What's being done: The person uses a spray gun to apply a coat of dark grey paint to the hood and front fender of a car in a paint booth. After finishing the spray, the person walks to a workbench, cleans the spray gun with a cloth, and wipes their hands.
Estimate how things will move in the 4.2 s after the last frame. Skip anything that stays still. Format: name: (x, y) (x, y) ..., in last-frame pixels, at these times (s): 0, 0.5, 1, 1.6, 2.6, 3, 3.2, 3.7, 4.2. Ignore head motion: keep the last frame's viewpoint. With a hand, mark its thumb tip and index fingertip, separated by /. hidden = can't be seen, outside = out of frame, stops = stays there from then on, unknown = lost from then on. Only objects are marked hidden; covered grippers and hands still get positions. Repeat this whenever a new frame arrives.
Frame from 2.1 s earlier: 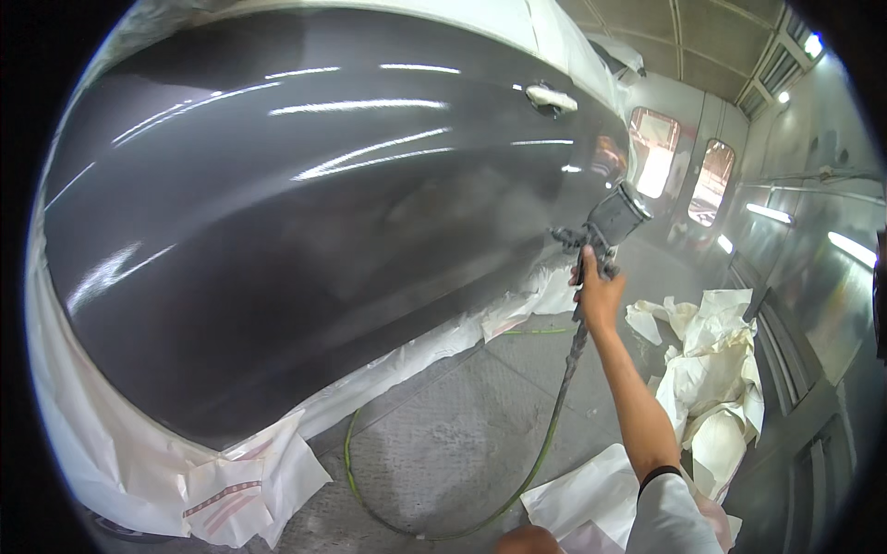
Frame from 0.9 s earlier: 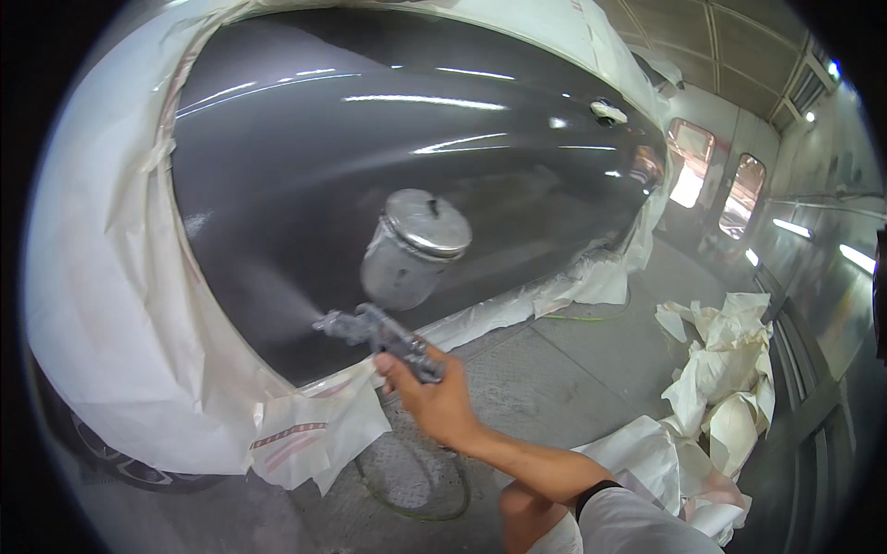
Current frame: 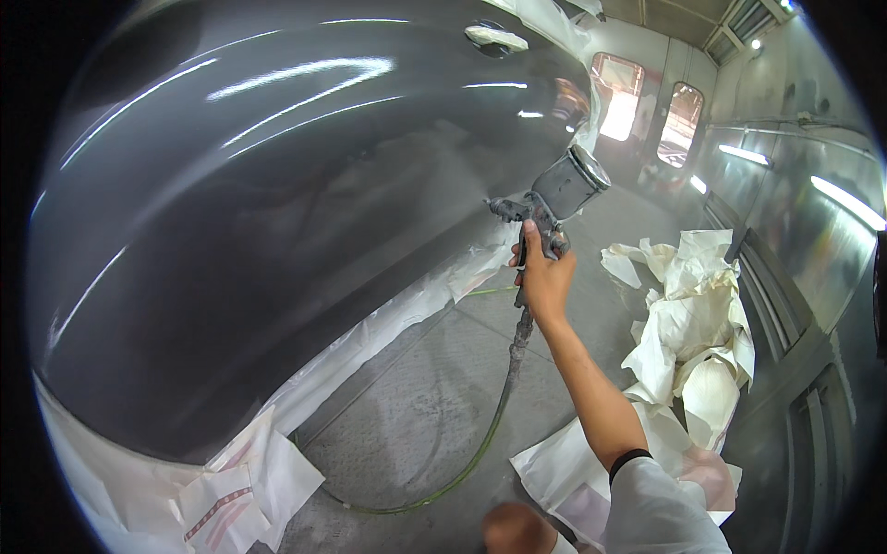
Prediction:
metal spray gun with paint cup: (543, 208) (575, 177) (545, 212) (385, 331) (404, 340) (514, 255) (536, 234) (567, 208) (518, 259)
green air hose: (432, 497) (465, 444) (459, 481) outside outside (422, 499) (444, 465) (462, 437) (442, 497)
right hand: (528, 223)/(522, 239) (561, 183)/(558, 199) (534, 223)/(532, 240) (375, 381)/(383, 389) (392, 372)/(396, 382) (503, 270)/(498, 283) (526, 243)/(521, 259) (555, 210)/(553, 224) (508, 277)/(506, 292)

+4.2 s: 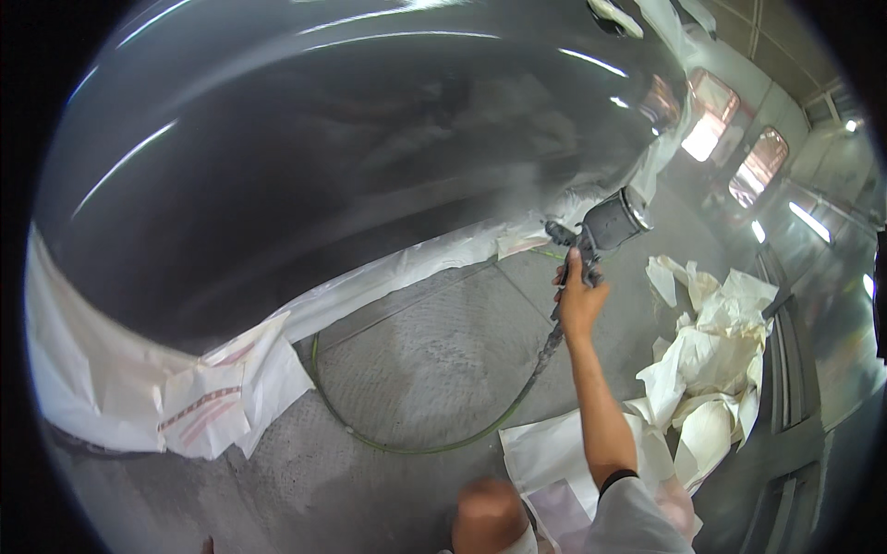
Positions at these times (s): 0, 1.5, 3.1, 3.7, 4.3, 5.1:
metal spray gun with paint cup: (589, 237) (484, 304) (522, 293) (333, 373) (312, 363) (513, 294)
green air hose: (437, 449) (372, 485) (397, 456) (324, 509) (321, 502) (442, 418)
left hand: outside/(207, 530) outside/(201, 540) outside/(208, 532) outside/(211, 553) outside outside
right hand: (575, 251)/(567, 265) (467, 327)/(461, 338) (505, 309)/(498, 318) (325, 406)/(328, 408) (306, 392)/(310, 397) (499, 303)/(489, 314)

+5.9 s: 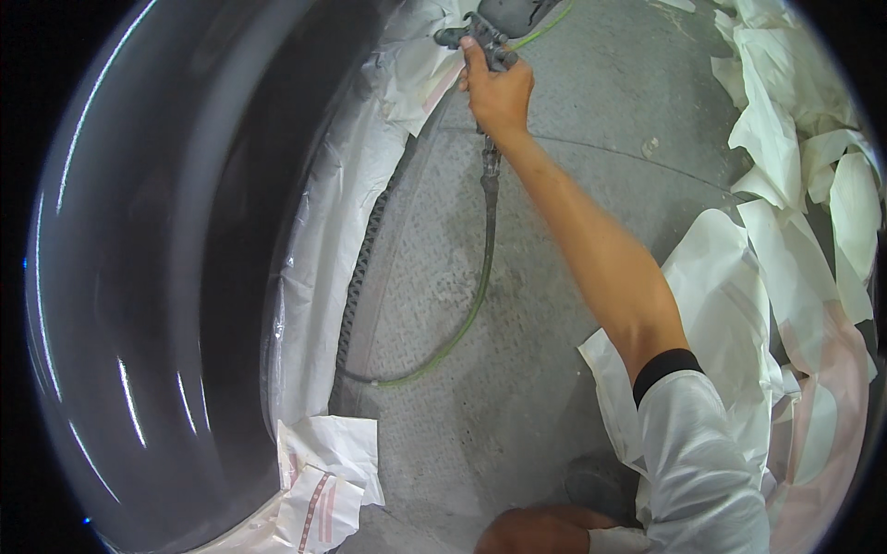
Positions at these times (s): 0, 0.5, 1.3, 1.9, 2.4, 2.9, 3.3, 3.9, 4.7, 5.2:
metal spray gun with paint cup: (489, 28) (390, 212) (292, 515) (332, 74) outside (253, 540) (226, 535) hidden hidden outside
green air hose: (437, 360) (423, 452) (497, 77) (414, 472) (483, 415) outside outside (447, 431) outside outside
right hand: (465, 42)/(470, 58) (381, 250)/(390, 268) (323, 541)/(314, 517) (336, 129)/(367, 152) (321, 56)/(368, 81) outside/(299, 551) outside/(273, 542) unknown

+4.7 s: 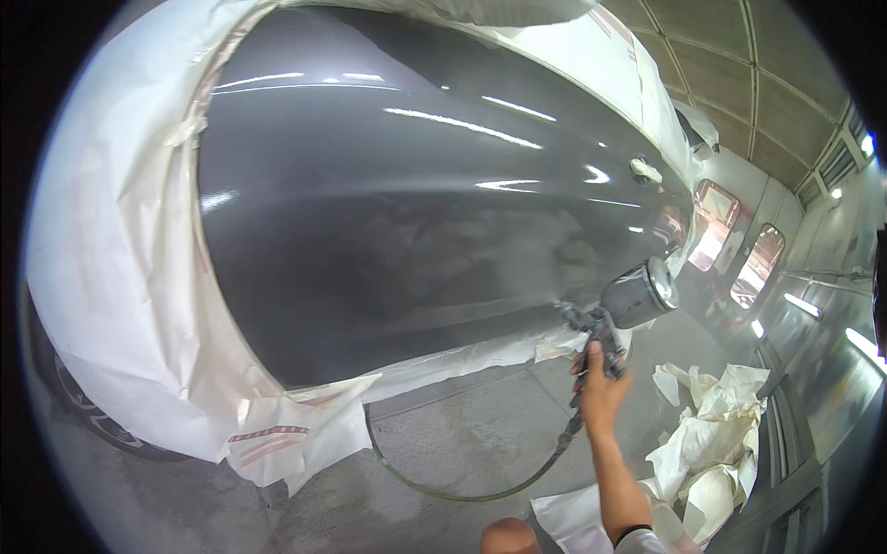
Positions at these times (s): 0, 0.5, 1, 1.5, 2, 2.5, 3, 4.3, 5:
metal spray gun with paint cup: (608, 314) (381, 368) (651, 286) (693, 267) (644, 257) (581, 227) (688, 248) (779, 278) (742, 340)
green air hose: (471, 499) (376, 539) (482, 482) (526, 439) (540, 414) (687, 240) (667, 327) (701, 275) (692, 322)
left hand: outside outside outside/(346, 553) outside/(345, 535) unknown
right hand: (595, 342)/(584, 356) (375, 422)/(372, 423) (647, 296)/(636, 307) (684, 266)/(678, 277) (626, 287)/(620, 298) (592, 246)/(584, 248) (684, 247)/(678, 259) (772, 274)/(778, 279) (738, 337)/(737, 344)

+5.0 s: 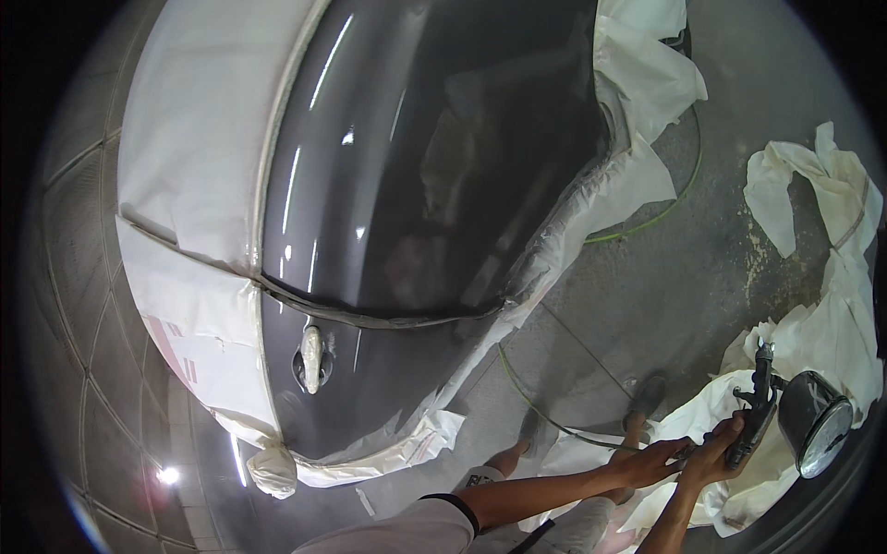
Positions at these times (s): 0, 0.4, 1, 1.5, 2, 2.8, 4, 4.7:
metal spray gun with paint cup: (776, 404) (813, 377) (838, 388) hidden (827, 461) (370, 473) (340, 537) (361, 506)
green air hose: (547, 420) (566, 424) (527, 386) (526, 372) (686, 334) (536, 374) stops
left hand: (683, 466)/(694, 449) (710, 452)/(705, 447) (715, 446)/(721, 437) (746, 345)/(736, 328) (694, 321)/(691, 303) (513, 476)/(514, 469) (420, 553)/(428, 552) outside
right hand: (740, 417)/(750, 410) (784, 387)/(774, 386) (813, 381)/(796, 387) unknown

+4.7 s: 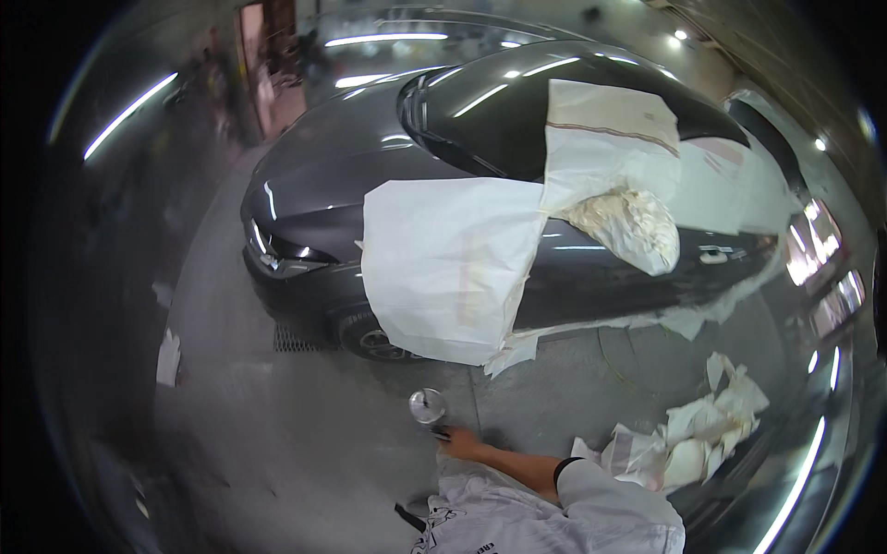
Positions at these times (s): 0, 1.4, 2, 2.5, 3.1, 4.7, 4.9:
metal spray gun with paint cup: (431, 418) (317, 474) (300, 463) (235, 319) (227, 279) (273, 159) (283, 148)
left hand: outside (53, 318)/(52, 293) (64, 273)/(62, 252) (93, 200)/(90, 188) (99, 166)/(93, 165) (253, 110)/(254, 110) (260, 118)/(261, 121)
right hand: (438, 443)/(436, 428) (297, 482)/(306, 485) (282, 472)/(290, 474) (233, 340)/(238, 341) (218, 291)/(224, 293) (262, 163)/(264, 166) (272, 150)/(274, 154)

